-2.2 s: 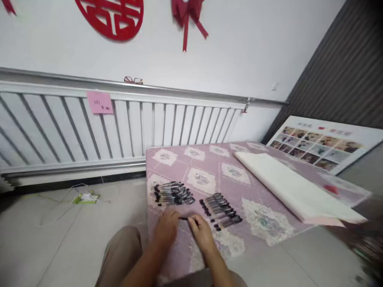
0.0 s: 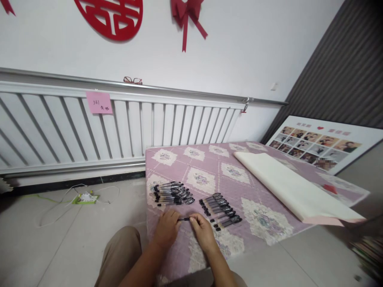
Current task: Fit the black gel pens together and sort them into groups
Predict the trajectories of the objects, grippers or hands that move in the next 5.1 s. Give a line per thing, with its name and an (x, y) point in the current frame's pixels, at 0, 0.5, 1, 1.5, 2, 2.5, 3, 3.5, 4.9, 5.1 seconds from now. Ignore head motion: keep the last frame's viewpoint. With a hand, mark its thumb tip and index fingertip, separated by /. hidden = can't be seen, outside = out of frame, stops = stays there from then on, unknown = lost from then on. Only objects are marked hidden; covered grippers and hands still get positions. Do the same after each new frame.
black gel pen: (180, 218) (176, 213) (175, 212) (176, 213) (177, 213) (180, 216) (180, 216) (180, 217) stops
clear and black pen cap: hidden hidden (186, 204) (188, 211) (196, 214) (193, 216) stops
right hand: (191, 217)/(189, 219) (191, 209)/(190, 202) (188, 209)/(186, 206) (189, 214)/(186, 211) (198, 214)/(196, 211) (192, 216)/(192, 212) (191, 217)/(190, 214) (192, 217)/(190, 215) (191, 216)/(189, 218) (191, 215)/(189, 219)

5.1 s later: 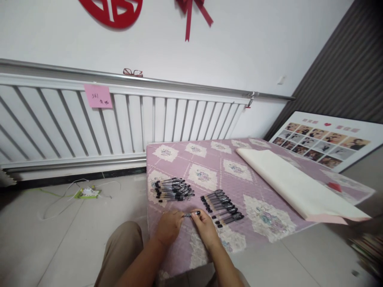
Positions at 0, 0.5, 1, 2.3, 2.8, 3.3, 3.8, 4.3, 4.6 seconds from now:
black gel pen: (184, 215) (194, 219) (235, 230) (233, 225) stops
clear and black pen cap: (194, 214) (203, 215) (246, 227) (239, 222) (237, 221) (238, 220) stops
black gel pen: hidden hidden hidden hidden hidden hidden (171, 198) (175, 203) (176, 205)
left hand: (181, 217)/(184, 217) (182, 218)/(183, 209) (180, 216)/(182, 209) (224, 235)/(228, 231) (220, 229)/(225, 229) (200, 238)/(206, 235) (171, 207)/(176, 202) (173, 207)/(176, 202) (175, 207)/(176, 204)
right hand: (192, 212)/(191, 216) (201, 214)/(199, 210) (249, 221)/(248, 219) (242, 215)/(240, 214) (240, 213)/(238, 213) (246, 220)/(243, 217) (192, 222)/(188, 222) (192, 221)/(188, 221) (194, 214)/(190, 213)

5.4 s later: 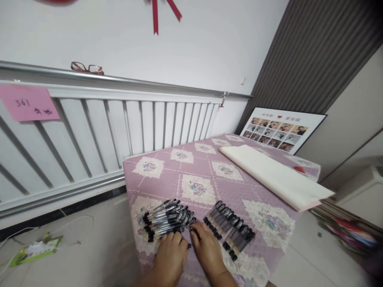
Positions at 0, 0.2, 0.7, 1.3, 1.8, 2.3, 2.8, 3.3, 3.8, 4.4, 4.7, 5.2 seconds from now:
black gel pen: (178, 246) (176, 246) (172, 248) (168, 247) (172, 247) (176, 247) (177, 247) (176, 247) (175, 247) (179, 244) stops
small silver pen tip: (191, 228) (190, 229) (192, 229) (197, 236) (194, 244) (191, 245) (191, 245) (191, 247) (188, 248) (193, 243) stops
left hand: (185, 247)/(185, 246) (182, 249)/(183, 247) (178, 248)/(180, 249) (176, 245)/(178, 246) (180, 248)/(183, 247) (180, 248)/(184, 247) (181, 248)/(184, 248) (182, 247)/(184, 248) (181, 248)/(184, 252) (180, 247)/(183, 239) stops
right hand: (195, 231)/(189, 228) (193, 231)/(190, 230) (194, 231)/(193, 232) (197, 239)/(197, 236) (195, 242)/(194, 239) (192, 245)/(191, 243) (191, 246)/(190, 244) (189, 247)/(189, 246) (188, 245)/(188, 252) (191, 244)/(190, 245) (193, 242)/(192, 235) (192, 240)/(195, 252)

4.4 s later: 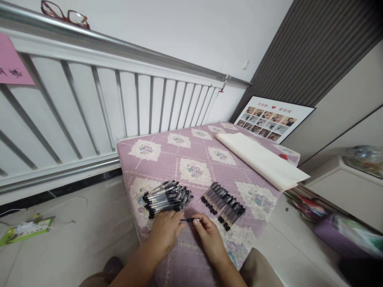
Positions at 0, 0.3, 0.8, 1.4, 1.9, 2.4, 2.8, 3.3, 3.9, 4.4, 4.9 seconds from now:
black gel pen: (181, 220) (181, 220) (181, 220) (181, 221) (180, 220) (180, 220) (180, 220) (179, 220) (181, 221) (177, 215) (177, 211)
small silver pen tip: (194, 219) (196, 219) (195, 220) (194, 220) (194, 219) (194, 220) (194, 220) (193, 220) (192, 220) (189, 212) (187, 208)
left hand: (182, 223)/(184, 216) (180, 220)/(180, 222) (180, 222)/(180, 222) (179, 223)/(180, 222) (179, 222)/(180, 221) (179, 222)/(180, 222) (179, 221)/(179, 222) (179, 221)/(179, 222) (181, 222)/(183, 221) (176, 217)/(179, 216) (174, 215)/(177, 213)
right hand: (194, 220)/(191, 220) (196, 218)/(193, 212) (195, 216)/(196, 226) (194, 218)/(195, 226) (194, 217)/(194, 225) (194, 218)/(194, 224) (194, 218)/(193, 222) (192, 218)/(193, 224) (193, 218)/(194, 227) (191, 205)/(192, 191) (188, 211)/(186, 205)

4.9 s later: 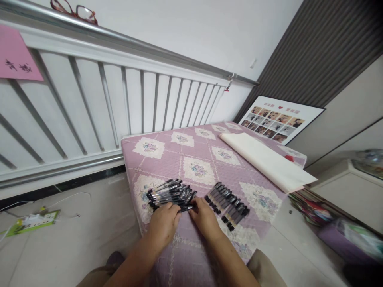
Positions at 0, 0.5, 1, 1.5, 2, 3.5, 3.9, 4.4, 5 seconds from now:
black gel pen: (181, 210) (180, 209) (184, 216) (187, 220) (188, 220) (241, 221) stops
small silver pen tip: (191, 207) (189, 207) (194, 215) hidden hidden hidden hidden hidden hidden
clear and black pen cap: (194, 204) (197, 210) (202, 216) (202, 218) (201, 218) (247, 214) stops
left hand: (178, 213)/(181, 212) (177, 212)/(182, 209) (181, 218)/(185, 218) (184, 224)/(190, 217) (184, 222)/(187, 224) (186, 219)/(189, 217) (185, 217)/(188, 216) (175, 208)/(178, 207) (174, 211)/(175, 212)
right hand: (192, 210)/(190, 204) (198, 216)/(196, 208) (204, 217)/(202, 215) (202, 217)/(200, 213) (203, 216)/(200, 214) (241, 194)/(239, 193) (240, 194)/(240, 193) (202, 199)/(196, 191) (191, 208)/(186, 209)

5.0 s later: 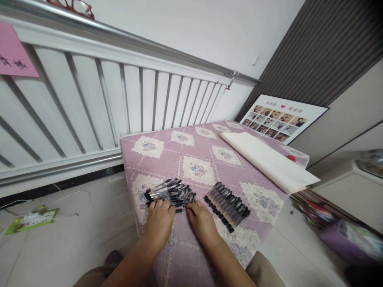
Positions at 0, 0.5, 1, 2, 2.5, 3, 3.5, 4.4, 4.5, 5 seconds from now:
black gel pen: (170, 210) (170, 212) (176, 216) (180, 220) stops
small silver pen tip: hidden (185, 206) (198, 214) (198, 220) (196, 222) stops
left hand: (172, 212)/(173, 213) (171, 212)/(172, 213) (177, 217)/(178, 218) (180, 222)/(183, 223) (181, 223)/(184, 225) (182, 224)/(187, 225) (184, 221)/(187, 224) stops
right hand: (190, 208)/(185, 209) (186, 207)/(183, 208) (199, 215)/(198, 214) (201, 218)/(200, 217) (196, 223)/(196, 219) (196, 224)/(196, 222) (195, 222)/(196, 228) (194, 223)/(194, 219) (194, 223)/(194, 223) (194, 223)/(194, 225)

